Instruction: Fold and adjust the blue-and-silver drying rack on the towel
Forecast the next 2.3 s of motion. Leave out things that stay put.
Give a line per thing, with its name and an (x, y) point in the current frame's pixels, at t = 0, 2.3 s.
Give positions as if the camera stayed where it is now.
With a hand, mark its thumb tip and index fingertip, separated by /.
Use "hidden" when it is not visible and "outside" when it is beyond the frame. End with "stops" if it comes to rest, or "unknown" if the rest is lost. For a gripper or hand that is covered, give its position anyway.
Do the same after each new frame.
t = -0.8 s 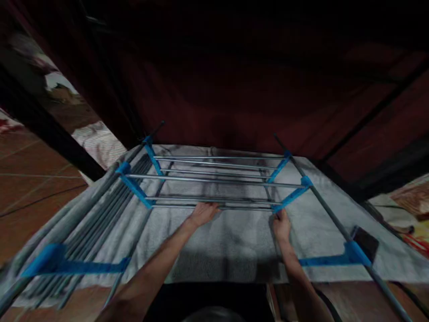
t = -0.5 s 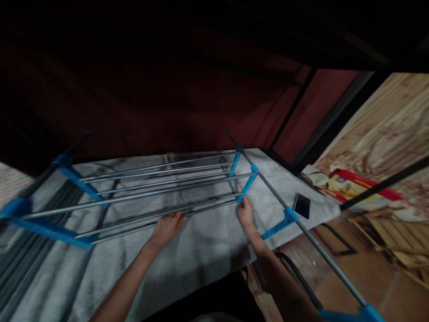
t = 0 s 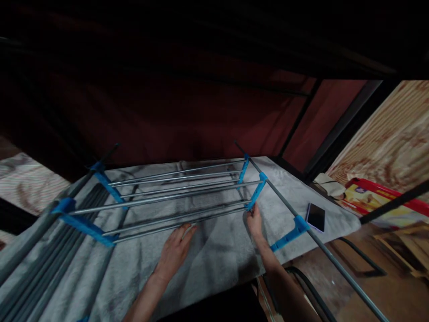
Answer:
left hand: (186, 238)/(196, 229) (112, 161)/(116, 167)

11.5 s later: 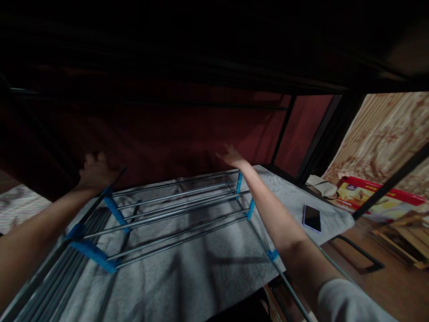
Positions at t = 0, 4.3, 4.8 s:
right hand: (215, 152)/(216, 143) (237, 199)/(235, 199) unknown

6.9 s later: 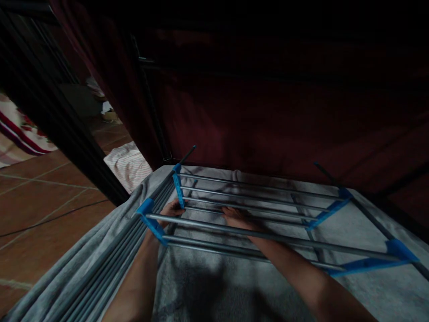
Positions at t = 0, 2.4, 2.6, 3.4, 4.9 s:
blue-and-silver drying rack: (238, 233) (251, 231) stops
right hand: (223, 217)/(221, 218) (245, 225)/(237, 221) (250, 237)/(243, 229) outside/(262, 299) (267, 321)/(262, 297)

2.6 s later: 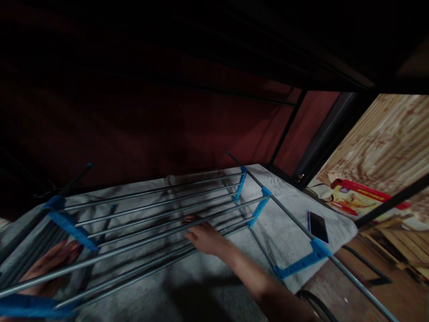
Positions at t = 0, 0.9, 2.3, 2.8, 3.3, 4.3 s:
silver metal rod: hidden hidden hidden hidden (16, 193) (189, 303)
right hand: (187, 237)/(179, 233) (220, 295)/(210, 282) (218, 295)/(213, 281) (217, 297)/(211, 283) (219, 296)/(210, 282) (228, 287)/(219, 275)

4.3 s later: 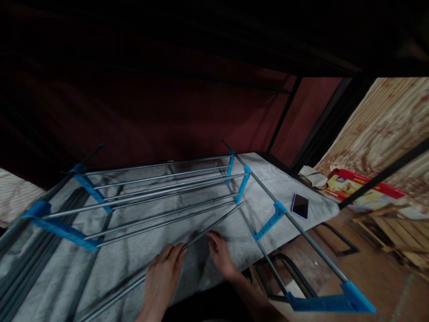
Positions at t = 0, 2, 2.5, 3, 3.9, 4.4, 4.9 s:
left hand: (181, 252)/(183, 246) (153, 269)/(159, 261) (143, 270)/(150, 261) (146, 269)/(148, 260) stops
right hand: (212, 244)/(205, 236) (239, 226)/(238, 225) (239, 225)/(240, 224) (236, 222)/(240, 225) (238, 222)/(239, 222) stops

